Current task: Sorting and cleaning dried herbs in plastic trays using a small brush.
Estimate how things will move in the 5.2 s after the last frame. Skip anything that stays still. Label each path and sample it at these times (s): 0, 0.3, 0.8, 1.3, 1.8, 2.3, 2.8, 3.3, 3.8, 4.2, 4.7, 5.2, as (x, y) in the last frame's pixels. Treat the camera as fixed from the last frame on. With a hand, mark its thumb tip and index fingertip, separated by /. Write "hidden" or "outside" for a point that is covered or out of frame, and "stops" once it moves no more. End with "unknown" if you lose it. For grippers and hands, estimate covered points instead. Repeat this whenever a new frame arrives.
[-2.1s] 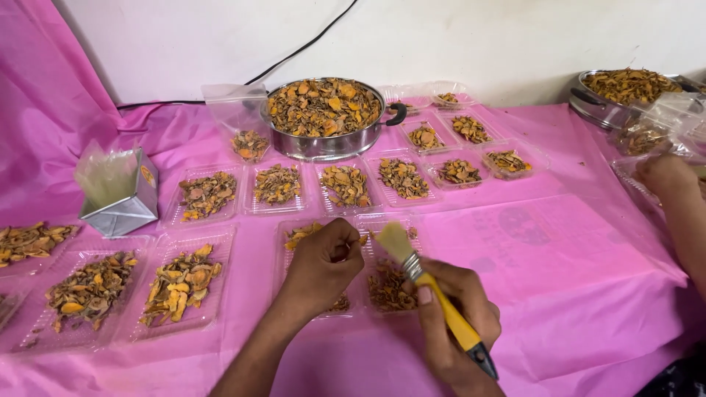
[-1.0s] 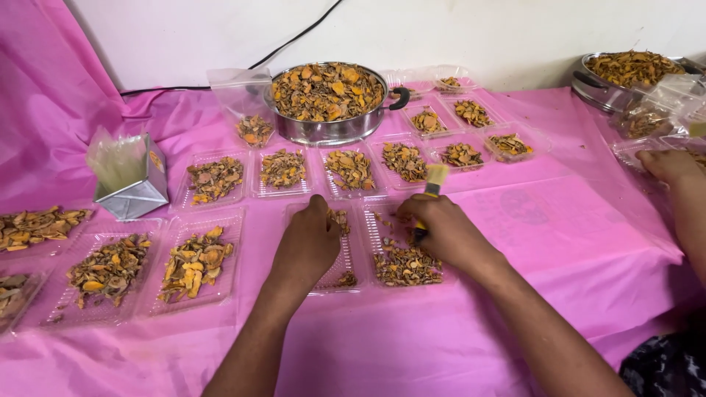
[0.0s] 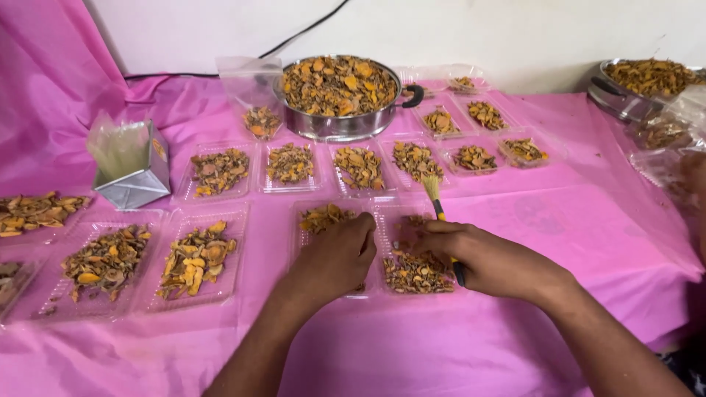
small brush with yellow and black handle: (445, 229) (440, 229) (438, 248) (443, 241) (447, 242) (480, 261) (456, 270) (433, 241) stops
small dried orange herb slice: hidden hidden hidden (395, 250) (401, 253) (383, 240) (382, 230) (403, 243) (401, 237) (403, 238) (402, 235) (371, 209)
left hand: (370, 241)/(368, 247) (369, 239)/(368, 245) (370, 243)/(361, 256) (393, 256)/(400, 254) (399, 260)/(405, 255) (386, 242)/(379, 250) (377, 247)/(379, 241) (400, 259)/(398, 252) (401, 256)/(398, 245) (400, 257)/(402, 249) (396, 247)/(402, 241) (370, 221)/(371, 234)
right hand: (431, 266)/(406, 256) (421, 275)/(411, 263) (417, 291)/(412, 294) (402, 255)/(404, 247) (406, 259)/(409, 252) (473, 267)/(465, 231) (448, 268)/(431, 251) (409, 246)/(401, 255) (410, 245)/(402, 254) (411, 242)/(404, 255) (410, 241)/(404, 256) (410, 244)/(419, 263)

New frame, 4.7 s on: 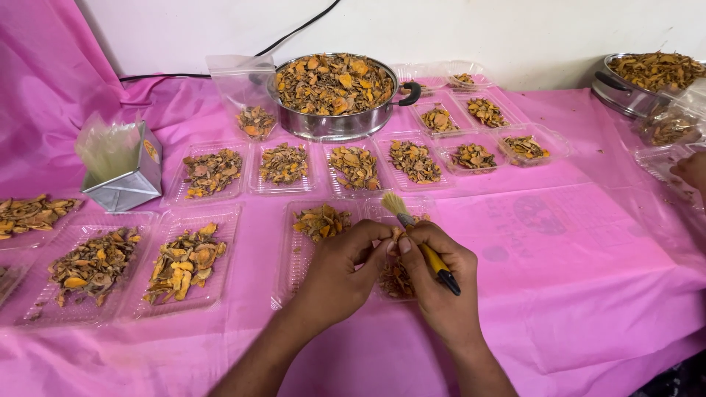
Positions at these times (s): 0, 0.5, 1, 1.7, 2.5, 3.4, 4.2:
small brush with yellow and black handle: (421, 243) (428, 243) (414, 214) (456, 273) (446, 281) (477, 263) (427, 235)
small dried orange herb slice: (396, 234) (364, 207) (361, 212) (378, 227) (380, 231) (389, 231) (394, 241)
left hand: (390, 246)/(396, 240) (363, 219)/(364, 232) (357, 220)/(362, 225) (373, 231)/(375, 239) (375, 235)/(382, 238) (378, 241)/(382, 251) (384, 237)/(388, 246)
right hand: (403, 240)/(397, 255) (404, 243)/(413, 263) (392, 210)/(385, 215) (456, 271)/(447, 254) (443, 279)/(430, 269) (468, 267)/(447, 258) (406, 247)/(398, 243)

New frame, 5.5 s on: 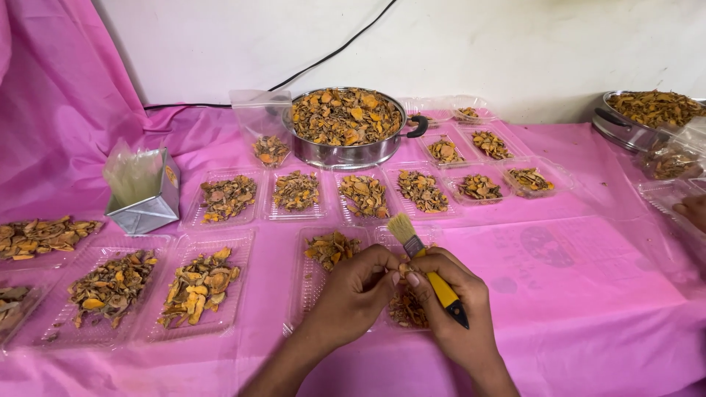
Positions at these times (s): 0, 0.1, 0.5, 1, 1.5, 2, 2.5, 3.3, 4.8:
small brush with yellow and black handle: (429, 271) (428, 270) (428, 279) (467, 326) (456, 297) (464, 293) (476, 267) (489, 299) (508, 284)
left hand: (399, 275)/(400, 283) (398, 275)/(401, 283) (393, 283)/(387, 291) (376, 274)/(375, 277) (305, 282)/(313, 288) (328, 286)/(340, 291) (432, 284)/(426, 294) (402, 281)/(416, 284) (344, 249)/(339, 267)
right hand: (409, 276)/(405, 278) (409, 276)/(404, 279) (408, 283)/(406, 284) (455, 327)/(445, 304) (445, 298)/(437, 275) (452, 292)/(437, 275) (453, 281)/(443, 268) (474, 296)/(473, 269) (495, 284)/(471, 282)

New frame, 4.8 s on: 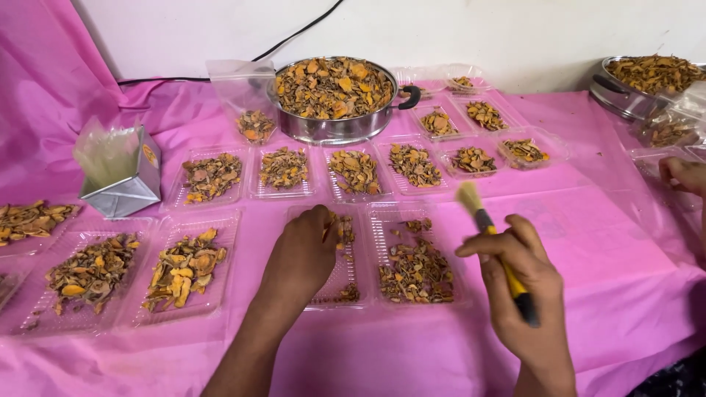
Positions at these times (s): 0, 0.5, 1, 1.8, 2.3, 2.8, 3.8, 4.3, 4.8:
small brush with yellow and black handle: (499, 254) (440, 253) (466, 244) (488, 275) (453, 275) (436, 249) (476, 275) (461, 299) (513, 257)
small dried orange herb slice: hidden hidden (418, 255) (395, 241) (377, 233) (400, 253) (395, 255) (381, 245) hidden
left hand: (332, 224)/(327, 243) (327, 225)/(328, 235) (382, 248)/(387, 254) (386, 252)/(384, 260) (369, 247)/(365, 254) (393, 255)/(391, 267) (387, 263)/(381, 269) (373, 252)/(369, 261) (313, 226)/(314, 242)
right hand: (485, 254)/(461, 253) (412, 287)/(388, 264) (421, 257)/(422, 247) (522, 284)/(484, 240) (460, 269)/(432, 261) (409, 262)/(404, 245) (454, 272)/(449, 250) (455, 289)/(437, 277) (499, 238)/(493, 228)

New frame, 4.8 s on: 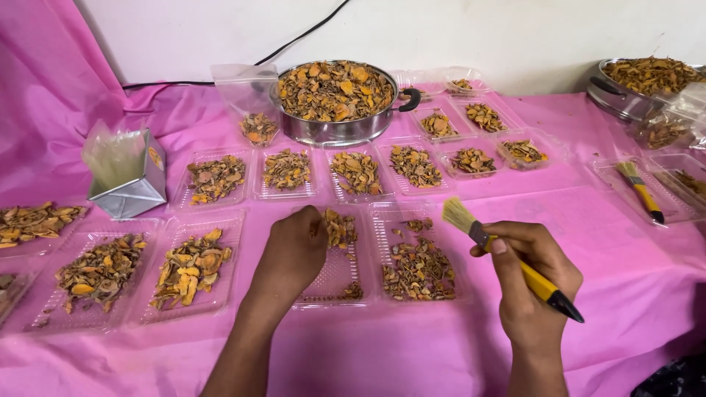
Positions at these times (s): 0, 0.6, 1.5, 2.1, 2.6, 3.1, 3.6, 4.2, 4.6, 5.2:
small brush with yellow and black handle: (511, 258) (465, 252) (464, 238) (457, 248) (462, 248) (459, 249) (455, 256) (462, 254) (449, 263) (447, 263)
left hand: (315, 229)/(315, 244) (314, 238)/(322, 231) (417, 230)/(414, 235) (409, 261)/(413, 256) (409, 261)/(410, 265) (413, 261)/(417, 257) (408, 269)/(413, 268) (409, 258)/(415, 261) (408, 252)/(405, 267) (405, 252)/(406, 261)
right hand: (497, 240)/(491, 230) (445, 279)/(423, 273) (425, 270)/(418, 262) (420, 261)/(415, 255) (417, 268)/(420, 260) (418, 260)/(421, 262) (420, 262)/(418, 260) (425, 263)/(425, 251) (410, 269)/(416, 249) (417, 260)/(415, 250)

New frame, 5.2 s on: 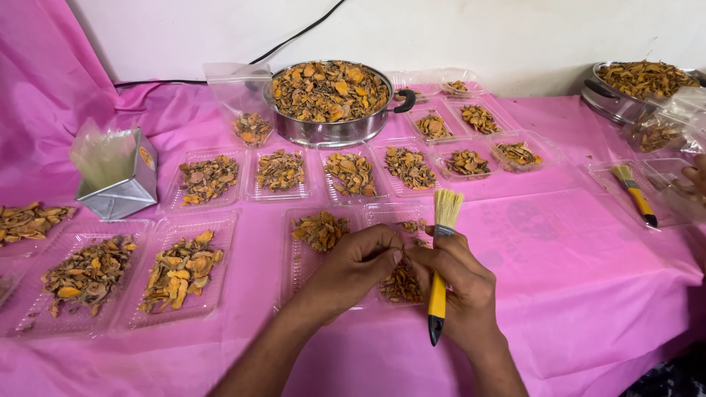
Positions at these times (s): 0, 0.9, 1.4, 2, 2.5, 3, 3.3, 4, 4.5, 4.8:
small brush with yellow and black handle: (441, 266) (465, 293) (465, 317) (444, 280) (491, 298) (470, 289) (473, 261) (418, 250) (456, 265) (450, 270)
small dried orange herb slice: (404, 251) (392, 254) (390, 253) (405, 257) (402, 249) (394, 235) hidden hidden hidden hidden
left hand: (399, 254)/(400, 264) (384, 265)/(377, 261) (383, 263)/(374, 263) (400, 261)/(393, 269) (400, 254)/(393, 263) (377, 248)/(375, 253) (330, 231)/(328, 243) (362, 237)/(359, 242) (393, 256)/(397, 262) (397, 256)/(399, 262)
right hand: (411, 263)/(409, 253) (447, 276)/(429, 242) (475, 327)/(441, 292) (410, 268)/(408, 257) (459, 275)/(466, 245) (444, 272)/(435, 255) (464, 258)/(423, 244) (414, 268)/(394, 265) (415, 260)/(411, 241) (408, 261)/(410, 244)

